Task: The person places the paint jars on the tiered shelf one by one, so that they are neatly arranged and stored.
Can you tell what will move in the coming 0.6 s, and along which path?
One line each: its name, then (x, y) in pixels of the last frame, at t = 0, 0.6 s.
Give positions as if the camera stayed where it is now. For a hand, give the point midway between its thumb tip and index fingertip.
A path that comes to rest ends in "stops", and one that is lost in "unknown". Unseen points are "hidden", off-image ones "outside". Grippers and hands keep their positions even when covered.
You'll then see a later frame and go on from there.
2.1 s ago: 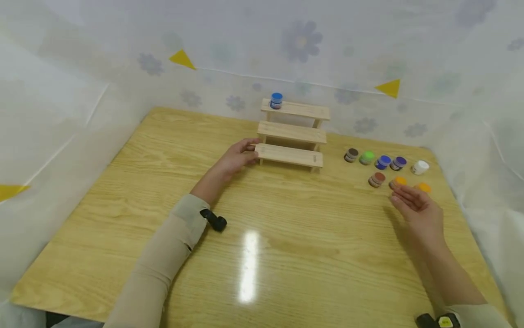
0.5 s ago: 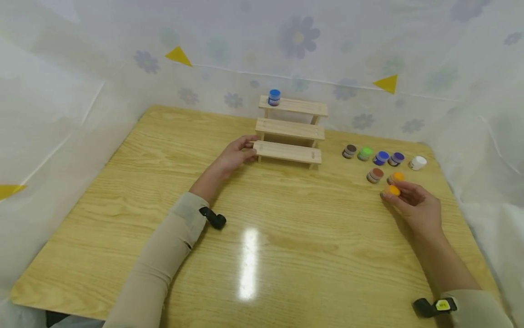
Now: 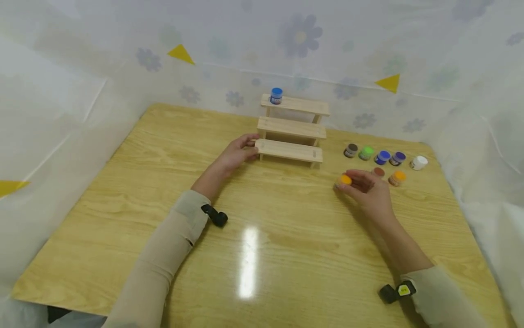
orange paint jar: (345, 182) (304, 147)
right hand: (347, 180) (306, 144)

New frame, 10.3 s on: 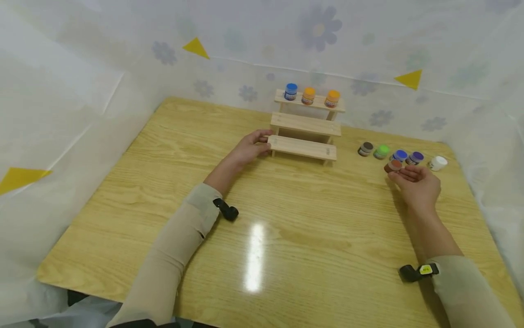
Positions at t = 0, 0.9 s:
reddish-brown paint jar: (394, 167) (380, 165)
right hand: (400, 169) (383, 161)

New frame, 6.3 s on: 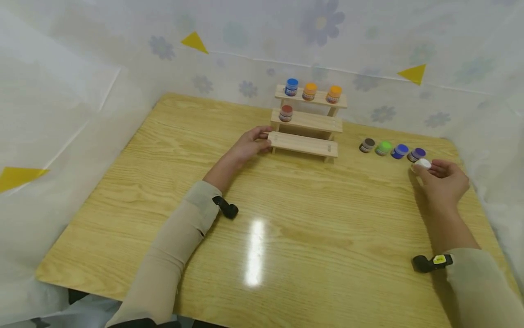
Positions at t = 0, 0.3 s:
white paint jar: (422, 166) (401, 165)
right hand: (426, 162) (406, 163)

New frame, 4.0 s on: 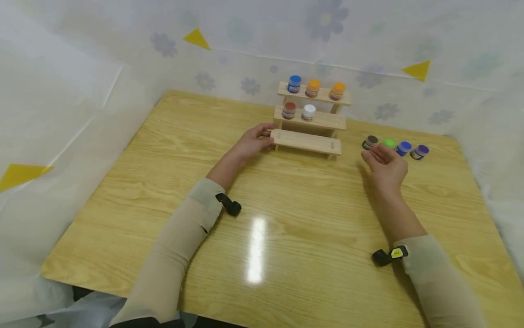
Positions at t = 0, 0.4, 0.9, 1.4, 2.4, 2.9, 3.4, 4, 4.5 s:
black paint jar: (370, 142) (370, 142) (370, 143) (370, 144) (348, 129) (334, 117) stops
right hand: (373, 147) (379, 144) (375, 139) (372, 140) (351, 127) (336, 114) (336, 113) (348, 133) (369, 151)

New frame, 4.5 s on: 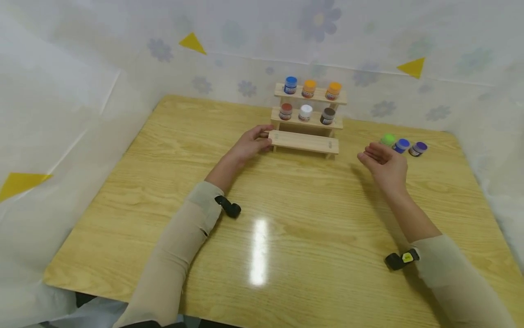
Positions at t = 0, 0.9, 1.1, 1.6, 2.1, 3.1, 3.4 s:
purple paint jar: (418, 149) (418, 149) (418, 149) (420, 148) (410, 155) (346, 144) (323, 141)
right hand: (367, 149) (424, 153) (422, 148) (421, 143) (413, 152) (348, 142) (325, 139)

